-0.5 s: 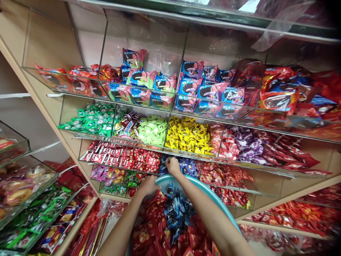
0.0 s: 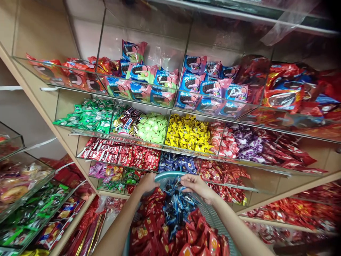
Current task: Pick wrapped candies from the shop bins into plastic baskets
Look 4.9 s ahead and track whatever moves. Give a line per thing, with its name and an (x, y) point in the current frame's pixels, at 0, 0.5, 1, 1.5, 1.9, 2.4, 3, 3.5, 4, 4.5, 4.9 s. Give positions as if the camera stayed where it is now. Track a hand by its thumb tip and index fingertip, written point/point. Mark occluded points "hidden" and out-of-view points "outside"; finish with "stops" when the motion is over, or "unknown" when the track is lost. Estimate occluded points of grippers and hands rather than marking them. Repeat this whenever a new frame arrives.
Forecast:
turquoise plastic basket of candies: (180, 223) (180, 226) (180, 225) (180, 213) (180, 211) (180, 212) (180, 216) (183, 220) (182, 221) (182, 221) (181, 213)
handful of blue-black wrapped candies: hidden hidden hidden hidden hidden (165, 157) (171, 158) (184, 185) hidden hidden hidden
right hand: (183, 182)/(181, 180) (191, 193)/(188, 188) (170, 166)/(167, 159) (164, 157)/(164, 149) (162, 157)/(162, 147) (164, 154)/(164, 148) (168, 157)/(168, 151) (182, 187)/(181, 177) (186, 186)/(185, 178) (170, 165)/(169, 158) (165, 158)/(166, 148)

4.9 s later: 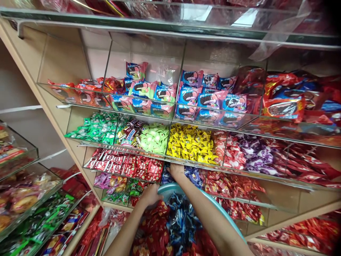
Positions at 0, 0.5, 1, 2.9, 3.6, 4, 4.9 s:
turquoise plastic basket of candies: (186, 231) (188, 232) (187, 231) (184, 235) (188, 243) (187, 244) (191, 244)
right hand: (168, 168)/(170, 158) (169, 169)/(168, 158) (168, 171)/(167, 159) (171, 160)/(171, 159) (181, 212)/(174, 196) (192, 208)/(187, 195) (189, 175)/(188, 175)

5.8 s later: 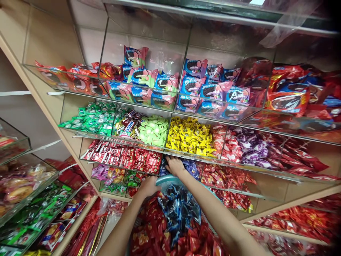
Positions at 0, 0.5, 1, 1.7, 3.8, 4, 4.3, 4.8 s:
turquoise plastic basket of candies: (180, 226) (180, 225) (181, 227) (185, 230) (177, 216) (178, 216) (178, 216) (176, 219)

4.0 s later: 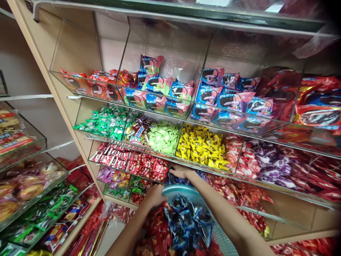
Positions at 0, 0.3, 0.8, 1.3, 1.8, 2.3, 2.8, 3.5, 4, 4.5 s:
turquoise plastic basket of candies: (185, 232) (185, 232) (183, 236) (183, 235) (183, 235) (183, 235) (185, 237) (184, 237) (184, 238) (187, 241)
handful of blue-black wrapped candies: hidden hidden hidden hidden hidden (171, 172) (171, 173) (172, 173) (171, 174) (178, 180)
right hand: (168, 171)/(167, 165) (169, 181)/(168, 166) (167, 184)/(167, 164) (168, 183)/(167, 164) (170, 181)/(168, 166) (170, 181)/(168, 168) (171, 179)/(170, 171) (171, 178)/(170, 173) (170, 178)/(168, 175) unknown

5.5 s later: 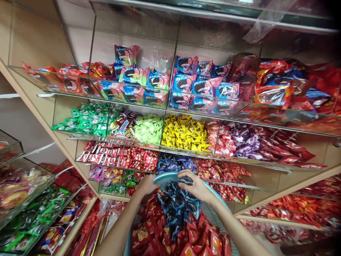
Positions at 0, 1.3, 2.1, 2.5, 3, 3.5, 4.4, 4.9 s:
right hand: (180, 183)/(178, 178) (162, 165)/(159, 161) (171, 174)/(169, 172) (167, 166)/(164, 166) (164, 159)/(161, 151) (163, 160)/(162, 159) (184, 182)/(180, 178) (172, 162)/(174, 159)

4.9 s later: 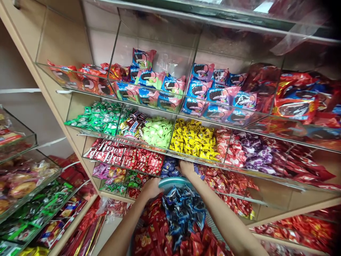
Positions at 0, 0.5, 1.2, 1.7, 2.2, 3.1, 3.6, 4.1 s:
right hand: (177, 167)/(179, 163) (182, 160)/(181, 158) (181, 178)/(179, 179) (178, 172)/(177, 174) unknown

